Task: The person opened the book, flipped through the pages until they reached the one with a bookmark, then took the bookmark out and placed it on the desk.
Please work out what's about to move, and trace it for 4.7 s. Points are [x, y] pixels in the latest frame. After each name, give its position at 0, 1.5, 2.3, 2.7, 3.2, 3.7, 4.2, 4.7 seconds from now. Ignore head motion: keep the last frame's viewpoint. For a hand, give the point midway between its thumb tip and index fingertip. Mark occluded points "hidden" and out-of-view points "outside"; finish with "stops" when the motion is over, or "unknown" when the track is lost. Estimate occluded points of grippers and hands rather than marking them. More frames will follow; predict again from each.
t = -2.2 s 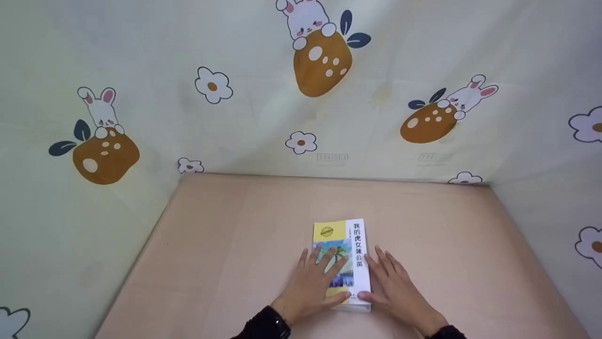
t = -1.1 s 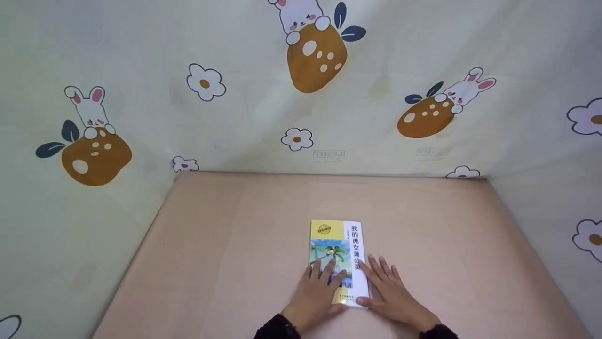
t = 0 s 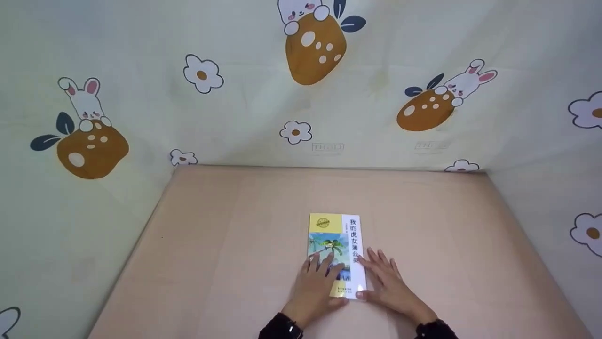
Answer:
paperback book with yellow and white cover: [336, 256] [336, 255] [337, 252] [336, 250] [337, 253] [334, 252] [322, 251] [317, 252]
left hand: [341, 284] [340, 282] [336, 279] [335, 276] [325, 265] [307, 267] [302, 266] [307, 269]

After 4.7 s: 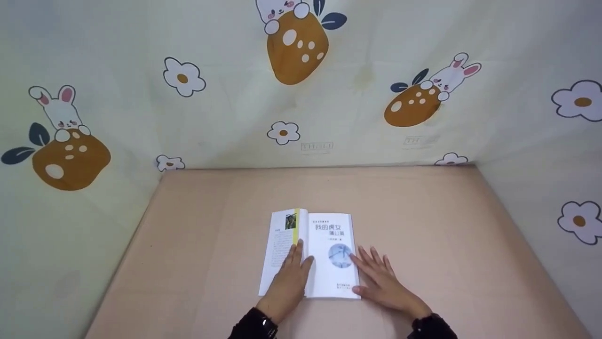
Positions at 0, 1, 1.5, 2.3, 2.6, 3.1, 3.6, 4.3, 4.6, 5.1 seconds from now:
left hand: [300, 270] [329, 283] [329, 284] [329, 282] [326, 279] [320, 271] [309, 266] [293, 266] [282, 272] [266, 289]

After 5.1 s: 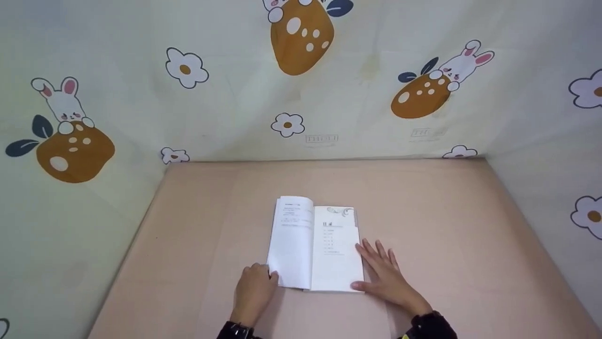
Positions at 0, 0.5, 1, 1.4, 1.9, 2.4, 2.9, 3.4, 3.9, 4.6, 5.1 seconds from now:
left hand: [270, 282] [269, 273] [295, 258] [308, 255] [313, 258] [319, 266] [321, 271] [322, 274] [321, 273] [317, 273] [315, 272]

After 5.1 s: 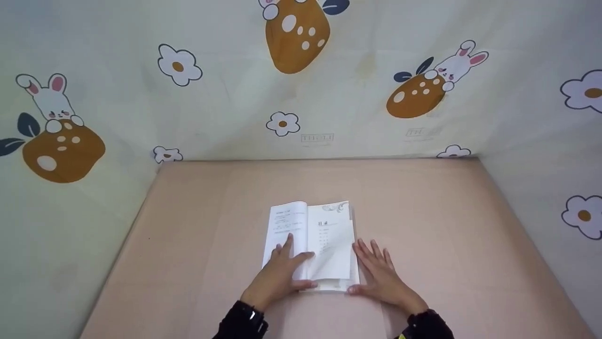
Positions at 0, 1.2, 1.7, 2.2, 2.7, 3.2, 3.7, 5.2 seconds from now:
left hand: [310, 271] [271, 269] [269, 276] [276, 256] [292, 259] [302, 255] [309, 262] [321, 277]

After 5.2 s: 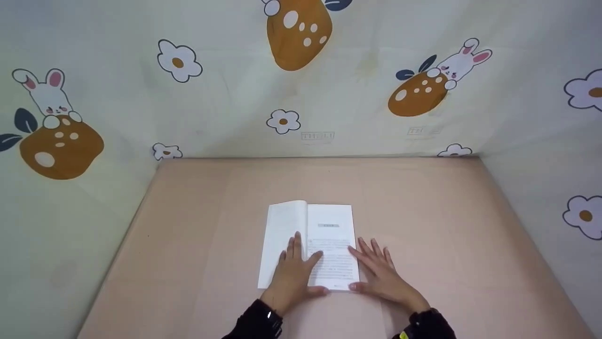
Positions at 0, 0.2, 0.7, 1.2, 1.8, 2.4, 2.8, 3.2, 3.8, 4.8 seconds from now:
left hand: [320, 275] [321, 275] [321, 275] [321, 275] [320, 272] [318, 271] [319, 268] [315, 265] [308, 267] [298, 266]

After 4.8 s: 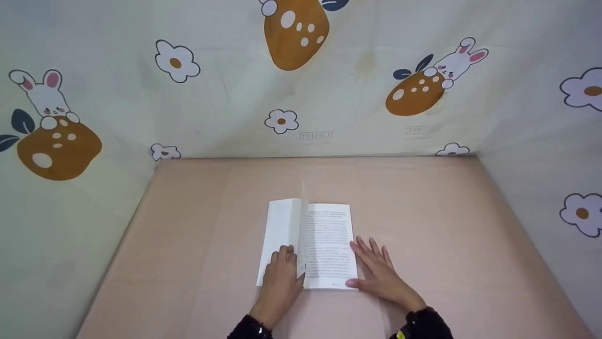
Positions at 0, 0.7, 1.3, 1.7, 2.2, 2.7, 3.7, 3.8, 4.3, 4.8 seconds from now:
left hand: [296, 265] [291, 260] [280, 261] [270, 268] [265, 264] [285, 260] [307, 262] [308, 264] [316, 274] unknown

